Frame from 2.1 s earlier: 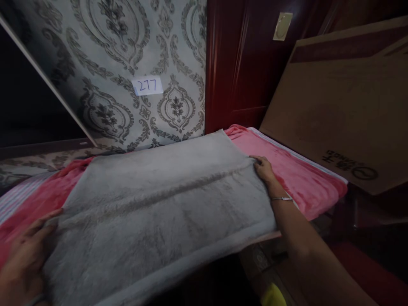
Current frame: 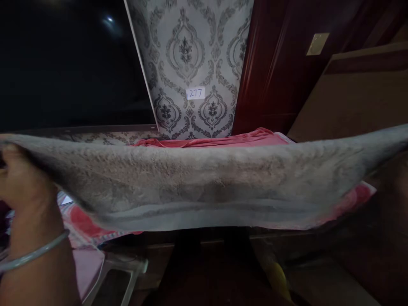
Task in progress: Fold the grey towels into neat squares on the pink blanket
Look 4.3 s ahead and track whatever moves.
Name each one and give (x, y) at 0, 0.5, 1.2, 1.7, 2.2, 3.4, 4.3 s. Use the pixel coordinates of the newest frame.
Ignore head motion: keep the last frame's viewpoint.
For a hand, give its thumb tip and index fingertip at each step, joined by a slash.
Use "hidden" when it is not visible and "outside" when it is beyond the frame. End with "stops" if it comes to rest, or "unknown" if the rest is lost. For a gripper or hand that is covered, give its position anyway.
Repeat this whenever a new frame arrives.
grey towel: (207, 177) (206, 175) (208, 185) (205, 188) stops

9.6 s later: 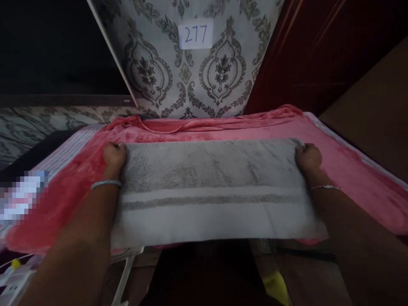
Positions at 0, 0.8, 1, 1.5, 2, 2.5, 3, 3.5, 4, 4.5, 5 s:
left hand: (122, 146)/(119, 146) (149, 150)/(150, 144) (148, 149)/(150, 146) (145, 147)/(148, 148) (150, 145)/(151, 146) (150, 145)/(150, 143) (136, 152)/(130, 150) (119, 178)/(114, 170) (155, 225)/(155, 205) (163, 224)/(175, 209) (152, 236)/(172, 222)

